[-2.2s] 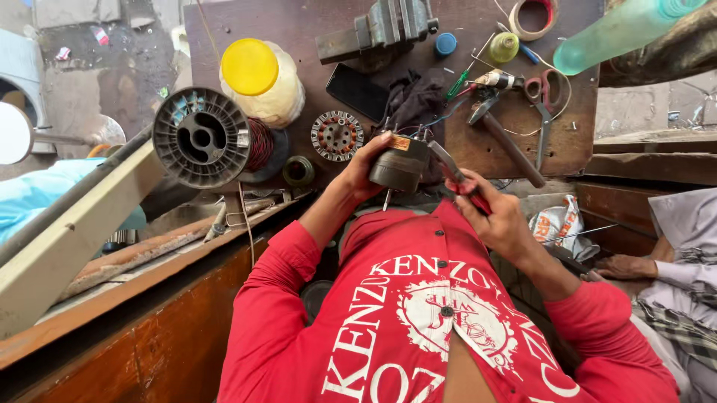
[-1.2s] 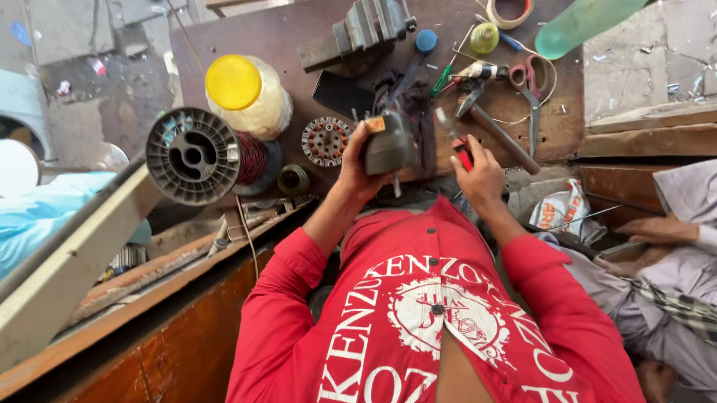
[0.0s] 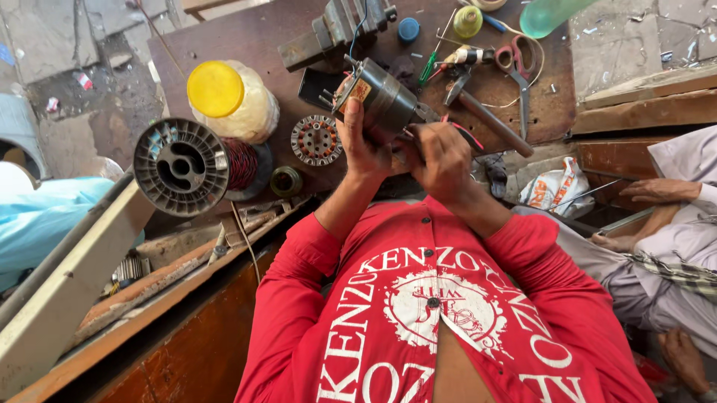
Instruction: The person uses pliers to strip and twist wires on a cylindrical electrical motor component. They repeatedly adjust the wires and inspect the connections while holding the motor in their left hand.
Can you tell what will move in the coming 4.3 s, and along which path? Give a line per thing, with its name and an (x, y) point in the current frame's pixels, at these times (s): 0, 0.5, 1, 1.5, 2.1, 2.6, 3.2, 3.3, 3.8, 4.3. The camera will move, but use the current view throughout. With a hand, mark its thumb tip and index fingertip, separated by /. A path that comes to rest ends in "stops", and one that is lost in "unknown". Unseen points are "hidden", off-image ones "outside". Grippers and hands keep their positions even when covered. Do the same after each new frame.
cylindrical electric motor: (378, 101) (378, 103) (382, 104) (381, 107) (375, 111) (391, 113) (382, 133) (373, 138) (381, 158) (379, 163)
red-handled pliers: (448, 122) (448, 122) (448, 122) (448, 122) (448, 122) (448, 122) (459, 138) (481, 129) (456, 122) (441, 125)
left hand: (350, 105)/(353, 78) (352, 106)/(357, 80) (356, 108)/(357, 84) (359, 115)/(357, 94) (351, 111)/(352, 97) (369, 108)/(375, 93) (401, 158)/(364, 98) (392, 160)/(355, 103) (381, 186)/(371, 124) (379, 188)/(373, 128)
right hand: (403, 141)/(415, 128) (410, 140)/(421, 125) (411, 140)/(419, 131) (408, 143)/(416, 132) (401, 155)/(405, 135) (413, 141)/(413, 134) (470, 167)/(464, 153) (503, 166)/(488, 139) (483, 127)/(480, 113) (472, 127)/(476, 114)

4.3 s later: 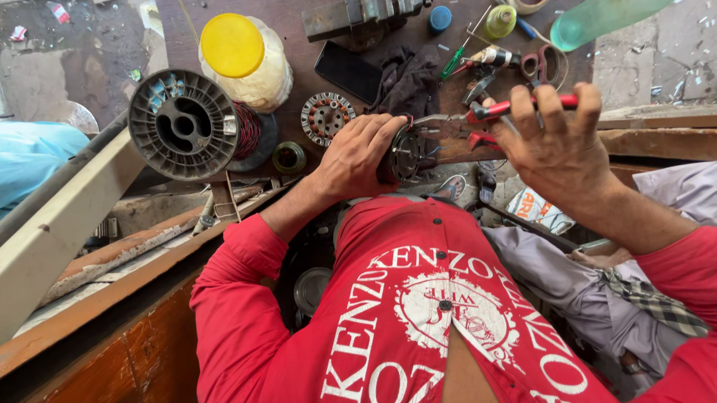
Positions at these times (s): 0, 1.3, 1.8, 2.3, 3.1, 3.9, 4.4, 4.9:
cylindrical electric motor: (400, 152) (392, 124) (399, 129) (399, 130) (363, 90) (382, 91) (393, 96) (393, 101)
red-handled pliers: (479, 123) (485, 150) (467, 152) (464, 158) (462, 122) stops
left hand: (394, 178)/(402, 116) (406, 152)/(379, 88) (399, 161)/(399, 93) (394, 160)/(402, 94) (343, 83)/(360, 73) (368, 94)/(371, 75) (378, 98)/(384, 81) (378, 101)/(377, 85)
right hand: (503, 131)/(508, 118) (524, 163)/(497, 136) (496, 157)/(493, 141) (494, 161)/(493, 153) (433, 143)/(445, 127) (423, 130)/(430, 118) (423, 125)/(418, 128) (424, 129)/(420, 133)

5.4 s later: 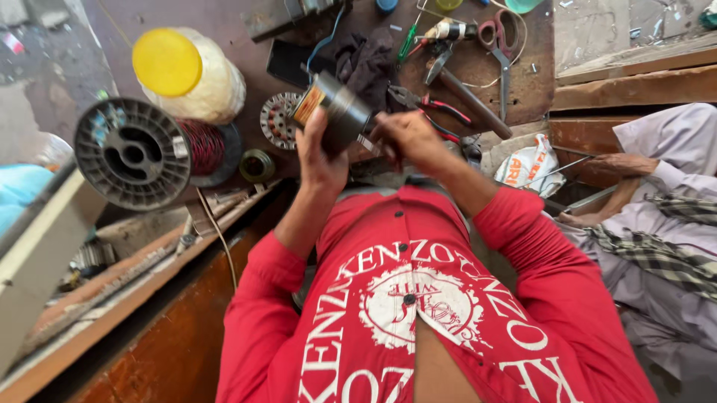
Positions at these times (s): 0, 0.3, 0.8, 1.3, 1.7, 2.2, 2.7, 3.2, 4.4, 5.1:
cylindrical electric motor: (334, 113) (301, 194) (385, 148) (388, 144) (381, 144) (382, 146) (386, 151) (389, 153) (357, 113) (362, 87)
white-taped tool with metal rods: (454, 30) (452, 29) (496, 73) (472, 140) (454, 142) (447, 138) (454, 119) (430, 120) (306, 58) (271, 21)
left hand: (315, 115)/(314, 100) (306, 224)/(307, 148) (396, 175)/(375, 111) (389, 169)/(378, 109) (384, 167)/(370, 110) (386, 171)/(372, 111) (395, 176)/(375, 115) (398, 181)/(373, 118) (367, 133)/(341, 87) (352, 96)/(337, 50)
right hand: (392, 111)/(385, 117) (455, 43)/outside (516, 94)/(511, 54) (496, 151)/(480, 112) (481, 150)/(461, 115) (471, 141)/(461, 109) (491, 71)/(473, 74) (455, 66)/(456, 71) (415, 127)/(416, 120) (392, 121)/(385, 130)

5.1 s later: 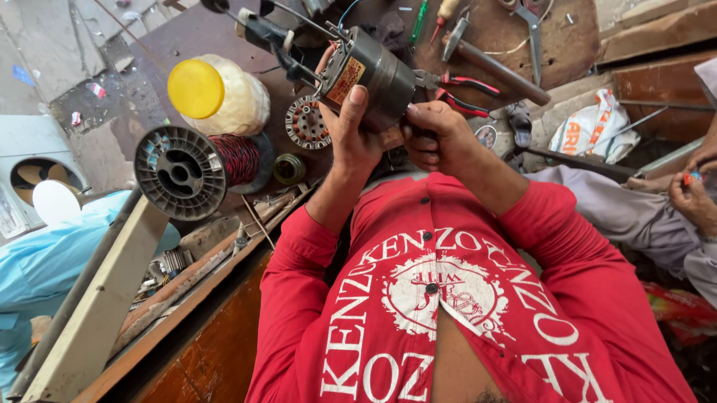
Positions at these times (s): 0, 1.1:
cylindrical electric motor: (367, 81) (359, 113)
white-taped tool with metal rods: (269, 34) (265, 83)
left hand: (356, 92)/(339, 47) (350, 127)/(326, 88)
right hand: (407, 108)/(403, 119) (395, 123)/(395, 142)

